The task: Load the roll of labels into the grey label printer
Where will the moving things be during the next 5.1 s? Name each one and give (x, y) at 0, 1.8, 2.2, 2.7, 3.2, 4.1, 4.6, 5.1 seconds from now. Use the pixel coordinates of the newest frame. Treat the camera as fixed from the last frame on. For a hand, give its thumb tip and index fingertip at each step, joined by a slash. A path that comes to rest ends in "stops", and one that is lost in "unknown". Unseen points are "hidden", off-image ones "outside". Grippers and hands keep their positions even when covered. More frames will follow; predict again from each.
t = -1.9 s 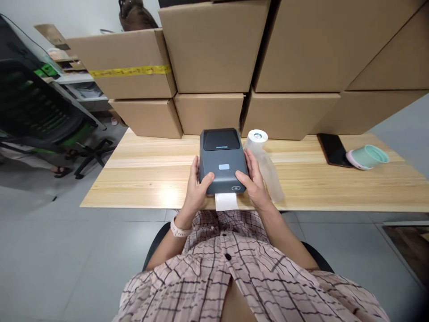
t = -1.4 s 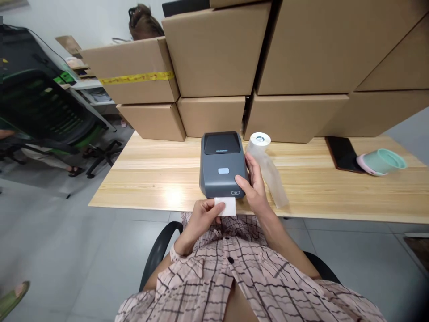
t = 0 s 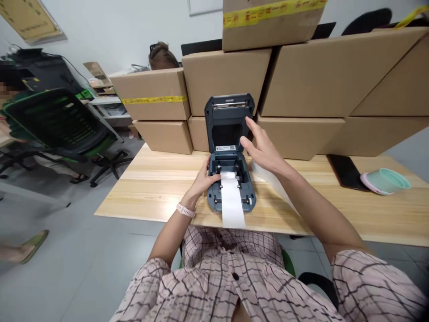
large white label roll: (258, 166) (258, 166) (262, 159) (253, 143) (225, 172) stops
small white paper roll with black core: (228, 176) (289, 173) stops
left hand: (224, 175)/(215, 155) (217, 178)/(216, 155) (215, 178)/(214, 155) (216, 178)/(214, 155) (215, 179)/(212, 156) (216, 178)/(213, 156) (219, 179)/(208, 163) (227, 198)/(207, 175)
right hand: (241, 141)/(244, 120) (287, 176)/(283, 166) (270, 167)/(259, 153) (256, 153)/(245, 144) (224, 182)/(221, 168) (224, 218)/(218, 197) (234, 215)/(223, 190) (251, 90)/(239, 91)

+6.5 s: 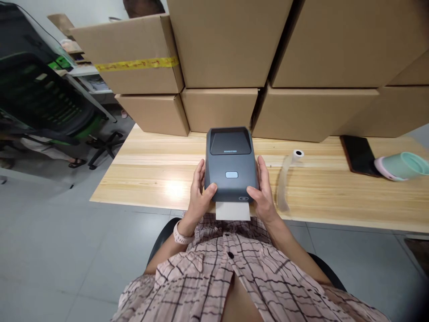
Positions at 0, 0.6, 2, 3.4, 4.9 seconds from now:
grey label printer: (231, 165) (231, 165) (232, 162) (231, 140) (230, 142)
large white label roll: hidden hidden hidden (225, 155) (272, 138)
left hand: (216, 180)/(204, 159) (223, 206)/(222, 221) (201, 184)/(203, 160) (213, 164)/(206, 132) (215, 163)/(210, 132)
right hand: (247, 185)/(259, 157) (248, 182)/(258, 157) (261, 187)/(262, 157) (224, 165)/(211, 140) (293, 164)/(281, 154)

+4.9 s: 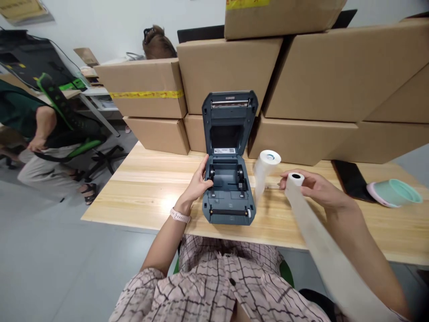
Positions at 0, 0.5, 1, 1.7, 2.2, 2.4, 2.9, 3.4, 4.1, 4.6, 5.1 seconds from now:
grey label printer: (228, 163) (228, 161) (226, 159) (227, 159) (227, 160) (228, 160) (229, 179) (228, 186) (228, 190) (228, 185) (229, 182)
small white paper roll with black core: (294, 183) (224, 178) (223, 181) (224, 181) stops
left hand: (213, 182)/(210, 153) (213, 183)/(210, 153) (216, 182)/(211, 154) (219, 180)/(213, 155) (219, 180)/(214, 155) (218, 177)/(212, 154) (193, 160)/(198, 151) (218, 199)/(201, 176) (230, 233)/(227, 246) (191, 212)/(200, 214) (196, 182)/(201, 168)
right hand: (288, 188)/(277, 177) (222, 182)/(219, 177) (229, 206)/(223, 201) (228, 215)/(217, 207) (240, 217)/(228, 198) (267, 122)/(272, 97) (263, 174)/(243, 154) (242, 200)/(233, 187) (244, 200)/(232, 191) (227, 213)/(227, 198) (250, 191)/(260, 148)

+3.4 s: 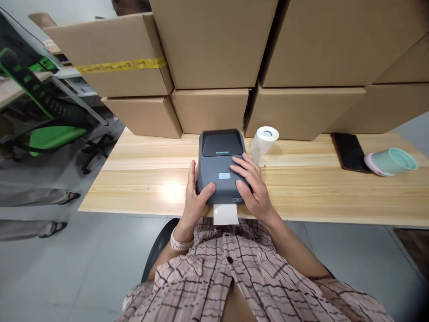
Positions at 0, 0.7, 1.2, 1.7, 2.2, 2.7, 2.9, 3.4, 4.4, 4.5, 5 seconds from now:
grey label printer: (223, 167) (223, 171) (222, 166) (222, 161) (222, 141) stops
large white label roll: (265, 140) (265, 140) (265, 140) (265, 140) (265, 140) (265, 140) (265, 140) (265, 140) (265, 140) (265, 138) (246, 132)
small white paper roll with black core: (221, 163) (221, 163) (221, 163) (221, 163) (221, 163) (221, 162) (220, 161) (220, 161) (280, 155) stops
left hand: (213, 181)/(195, 159) (226, 213)/(224, 225) (186, 195)/(196, 197) (188, 165)/(193, 150) (216, 161)/(203, 135) (215, 161)/(202, 136) (210, 164)/(202, 135) (207, 166)/(202, 135) stops
right hand: (238, 181)/(228, 168) (240, 180)/(227, 172) (222, 194)/(222, 179) (245, 169)/(255, 120) (230, 70)/(247, 26) (221, 156)/(218, 159) (221, 159)/(215, 159) (224, 166)/(209, 159) (283, 151)/(278, 130) (273, 149)/(267, 127) (247, 149)/(238, 125)

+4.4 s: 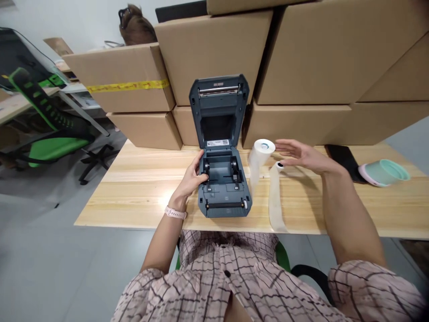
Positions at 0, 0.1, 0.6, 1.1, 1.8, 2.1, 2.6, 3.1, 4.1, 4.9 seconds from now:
grey label printer: (222, 152) (222, 153) (221, 154) (223, 151) (221, 151) (221, 151) (221, 151) (222, 155) (222, 179) (222, 181)
large white label roll: (263, 152) (262, 152) (245, 149) (219, 167) stops
left hand: (209, 177)/(204, 150) (207, 178)/(204, 150) (207, 178)/(204, 150) (207, 179)/(203, 149) (207, 179)/(205, 149) (207, 178)/(205, 150) (213, 179)/(204, 153) (221, 206)/(197, 176) (210, 194)/(195, 170) (210, 221)/(210, 242)
right hand: (280, 164)/(274, 144) (271, 162)/(264, 141) (246, 164)/(236, 141) (216, 180)/(211, 164) (225, 208)/(214, 193) (219, 221)/(214, 195) (237, 248)/(220, 213) (248, 71)/(231, 72) (246, 199)/(230, 191) (229, 200)/(222, 191)

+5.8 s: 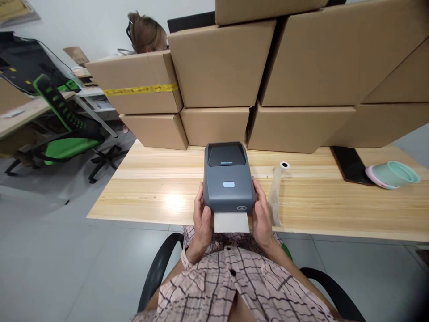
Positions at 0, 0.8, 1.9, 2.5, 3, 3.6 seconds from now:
grey label printer: (228, 177) (226, 153) (228, 155) (226, 154) stops
large white label roll: (225, 168) (225, 168) (253, 151) (258, 155) stops
small white paper roll with black core: (284, 168) (284, 168) (284, 168) (284, 168) (270, 169) (222, 172)
left hand: (207, 204)/(202, 184) (214, 173)/(205, 147) (209, 176)/(212, 158) stops
right hand: (256, 201)/(254, 180) (235, 109)/(250, 78) (256, 167)/(232, 126) (273, 160)/(266, 136) (266, 175)/(251, 165) (223, 179)/(215, 168)

